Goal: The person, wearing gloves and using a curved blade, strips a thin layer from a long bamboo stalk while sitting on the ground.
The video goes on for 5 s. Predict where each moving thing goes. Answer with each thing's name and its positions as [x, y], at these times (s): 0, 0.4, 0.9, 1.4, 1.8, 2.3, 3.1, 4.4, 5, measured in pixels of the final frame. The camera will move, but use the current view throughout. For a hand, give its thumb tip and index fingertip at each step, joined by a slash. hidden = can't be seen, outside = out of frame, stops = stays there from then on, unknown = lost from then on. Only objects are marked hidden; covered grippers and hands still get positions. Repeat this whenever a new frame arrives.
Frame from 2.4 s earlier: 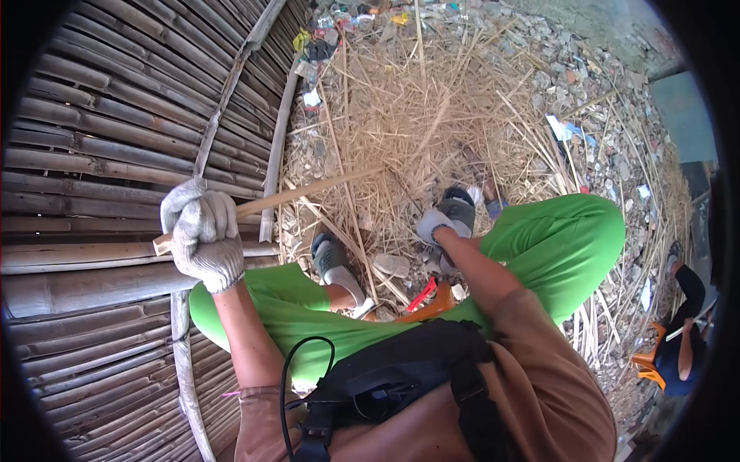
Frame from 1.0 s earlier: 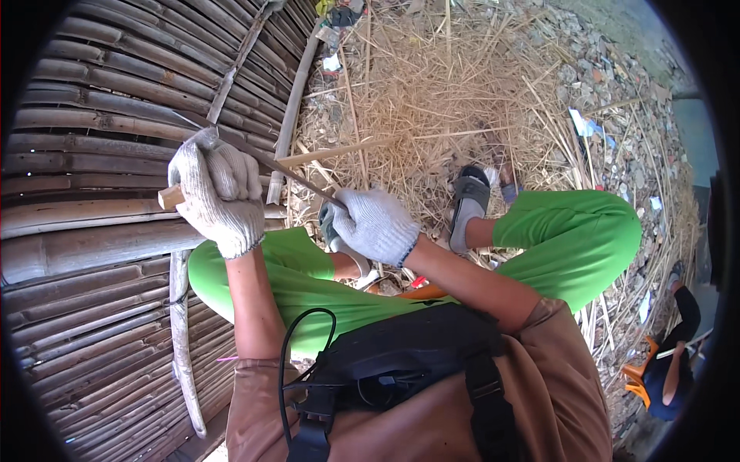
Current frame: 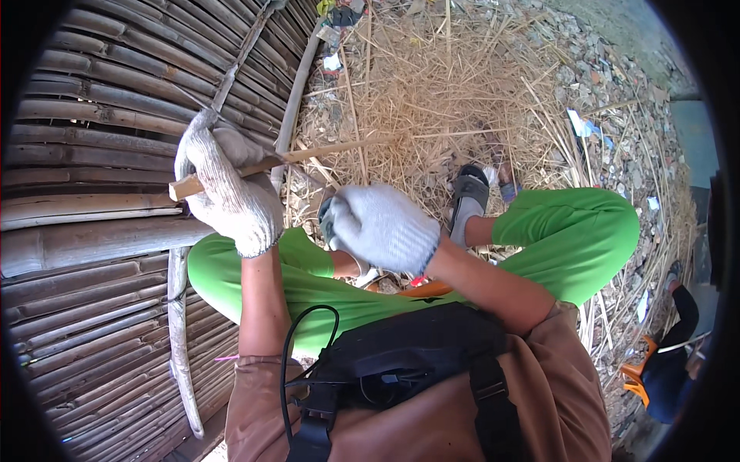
long bamboo strip: [294, 157] [290, 155] [304, 151] [306, 142] [297, 147] [301, 148] [291, 158] stops
long metal knife: [268, 154] [279, 154] [362, 155] [382, 146] [394, 150] [391, 150] [330, 165] [335, 161] [381, 171]
left hand: [200, 134]/[212, 115] [206, 132]/[197, 107] [225, 115]/[179, 91] [205, 117]/[180, 86] [196, 129]/[173, 104] [194, 139]/[210, 101] [166, 155]/[178, 127] [178, 153]/[187, 126] [176, 148]/[185, 122]
right hand: [341, 206]/[353, 211] [350, 211]/[358, 209] [390, 195]/[403, 199] [411, 188]/[423, 197] [406, 192]/[417, 200] [410, 195]/[416, 200] [370, 203]/[374, 197] [367, 187]/[373, 195] [399, 198]/[404, 202]

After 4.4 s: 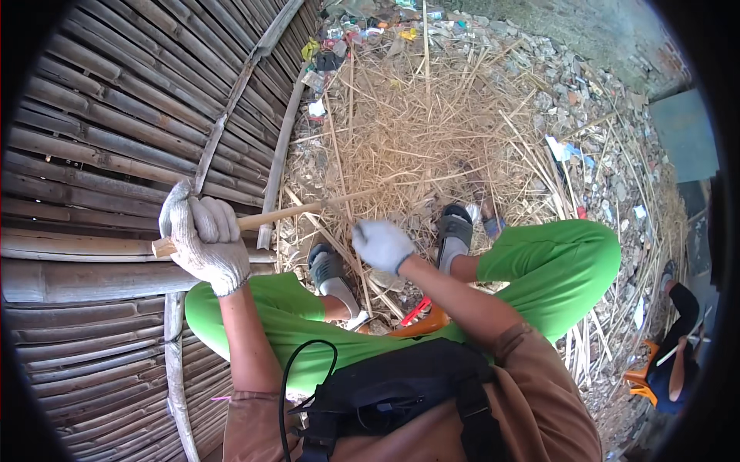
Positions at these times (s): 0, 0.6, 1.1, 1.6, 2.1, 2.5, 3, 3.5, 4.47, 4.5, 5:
long bamboo strip: [275, 215] [279, 215] [281, 210] [278, 216] [280, 216] [274, 221] [283, 216] [291, 210] [296, 205] [294, 205] [291, 210]
long metal knife: [326, 208] [371, 216] [398, 218] [301, 214] [343, 211] [300, 213] [344, 205] [392, 218] [416, 200] [411, 200] [391, 206]
left hand: [179, 208]/[186, 182] [176, 202]/[184, 178] [181, 199]/[188, 173] [187, 216]/[192, 188] [186, 212]/[190, 189] [182, 218]/[185, 194] [187, 213]/[189, 185] [198, 201]/[200, 175] [201, 205]/[203, 174] [205, 206]/[206, 172] [220, 219]/[216, 174]
right hand: [356, 233]/[363, 240] [388, 241]/[394, 244] [407, 242]/[414, 243] [352, 256]/[361, 260] [371, 248]/[379, 250] [352, 249]/[360, 251] [379, 242]/[385, 244] [404, 242]/[408, 244] [406, 237]/[411, 239] [411, 235]/[417, 237] [393, 232]/[403, 241]

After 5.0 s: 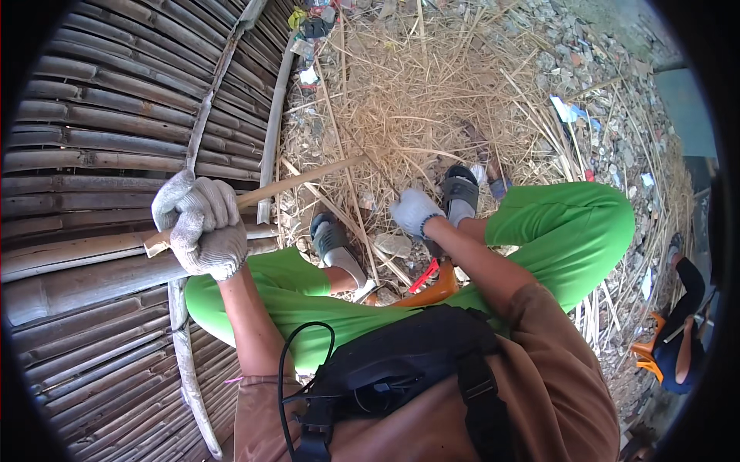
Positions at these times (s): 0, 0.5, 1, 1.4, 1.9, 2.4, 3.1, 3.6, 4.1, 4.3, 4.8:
long bamboo strip: [264, 192] [254, 201] [263, 194] [264, 195] [261, 201] [265, 202] [278, 185] [258, 193] [278, 185] [273, 191] [276, 203]
long metal knife: [379, 173] [365, 165] [237, 200] [303, 187] [258, 203] [227, 192] [400, 169] [392, 164] [369, 177] [297, 184] [237, 193]
left hand: [191, 214]/[180, 169] [190, 230]/[198, 181] [169, 214]/[169, 182] [173, 216]/[170, 185] [177, 226]/[174, 197] [184, 233]/[182, 202] [190, 211]/[189, 175] [184, 218]/[177, 178] [199, 215]/[205, 207] [201, 219]/[204, 193] [204, 233]/[213, 216]
right hand: [384, 199]/[396, 208] [390, 202]/[402, 207] [305, 235]/[320, 236] [331, 221]/[346, 228] [304, 234]/[320, 239] [307, 232]/[325, 237] [404, 203]/[411, 202] [403, 208]/[410, 209] [371, 204]/[382, 210] [330, 218]/[343, 226] [316, 233]/[329, 230]

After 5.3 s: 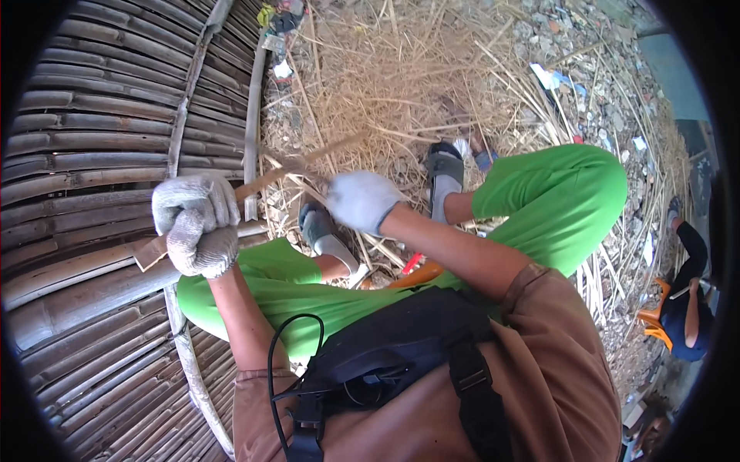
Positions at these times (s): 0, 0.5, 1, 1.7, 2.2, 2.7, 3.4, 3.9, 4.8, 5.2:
long bamboo strip: [260, 184] [268, 175] [276, 179] [267, 178] [257, 178] [243, 164] [242, 172] [246, 171] [245, 180] [247, 179]
long metal knife: [295, 167] [318, 159] [325, 140] [243, 169] [312, 147] [333, 155] [230, 169] [287, 148] [207, 176] [220, 166]
left hand: [197, 216]/[201, 200] [196, 214]/[207, 206] [217, 214]/[224, 225] [195, 218]/[199, 195] [182, 221]/[188, 212] [153, 167]/[160, 140] [157, 182]/[151, 159] [157, 190]/[150, 166] [164, 180]/[173, 168] [169, 178]/[175, 157]
right hand: [334, 199]/[343, 203] [342, 188]/[356, 194] [362, 181]/[376, 188] [316, 207]/[332, 212] [359, 185]/[364, 183] [337, 189]/[349, 198] [302, 210]/[315, 214] [342, 188]/[351, 191] [289, 216]/[305, 217] [291, 212]/[305, 210]

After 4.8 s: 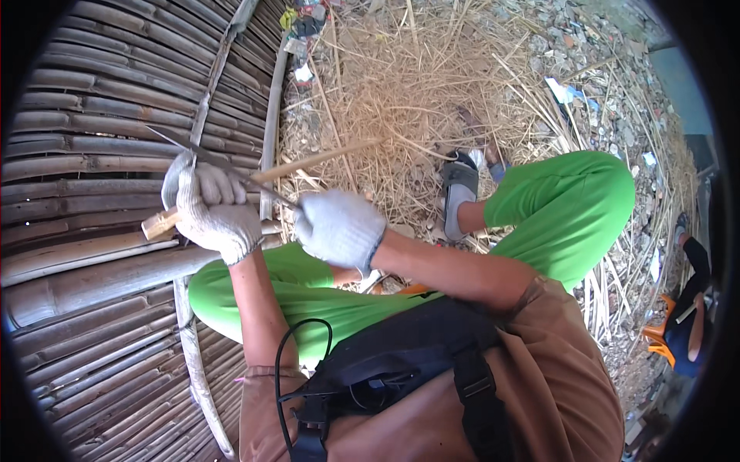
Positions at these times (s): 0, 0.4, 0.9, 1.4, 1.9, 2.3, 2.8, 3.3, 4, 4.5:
long bamboo strip: [271, 174] [274, 172] [280, 170] [284, 171] [280, 166] [283, 159] [289, 163] [289, 168] [281, 165] [293, 145]
long metal knife: [229, 170] [243, 161] [266, 162] [279, 156] [247, 147] [334, 149] [250, 149] [265, 144] [383, 149] [263, 139]
left hand: [188, 168]/[198, 156] [195, 164]/[203, 144] [200, 163]/[210, 149] [207, 157]/[214, 148] [209, 149]/[215, 149] [212, 137]/[221, 123] [207, 149]/[220, 132] [221, 153]/[228, 132] [201, 157]/[213, 140] [203, 164]/[221, 124]
right hand: [309, 215]/[324, 217] [312, 210]/[326, 210] [330, 205]/[345, 208] [344, 200]/[357, 205] [324, 195]/[341, 201] [348, 183]/[366, 193] [321, 195]/[337, 200] [335, 192]/[348, 198] [405, 186]/[411, 186] [329, 193]/[343, 202]

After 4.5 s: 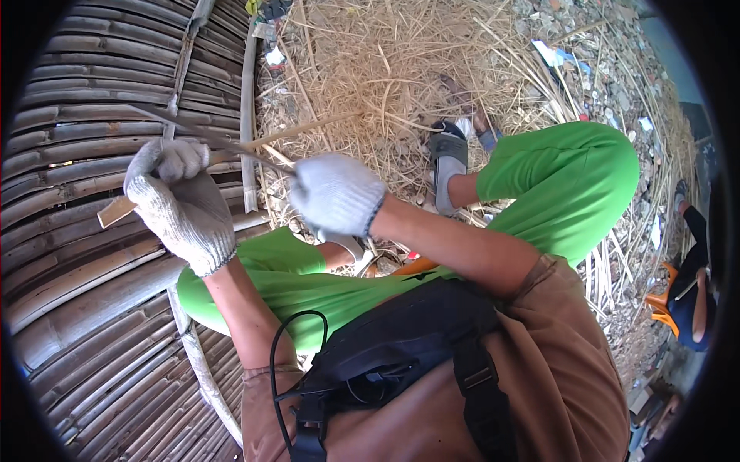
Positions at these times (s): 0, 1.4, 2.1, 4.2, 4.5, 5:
long metal knife: [220, 141] [252, 171] [337, 123] [287, 145] [376, 131] [377, 118]
left hand: [145, 193]/[160, 145] [128, 191]/[154, 160] [123, 166]/[156, 156] [116, 178]/[141, 165] [118, 180]/[145, 176] [119, 179]/[146, 172]
right hand: [296, 186]/[314, 192] [287, 194]/[299, 197] [351, 164]/[368, 173] [321, 173]/[336, 179] [378, 163]/[384, 163] [392, 164]/[400, 159]

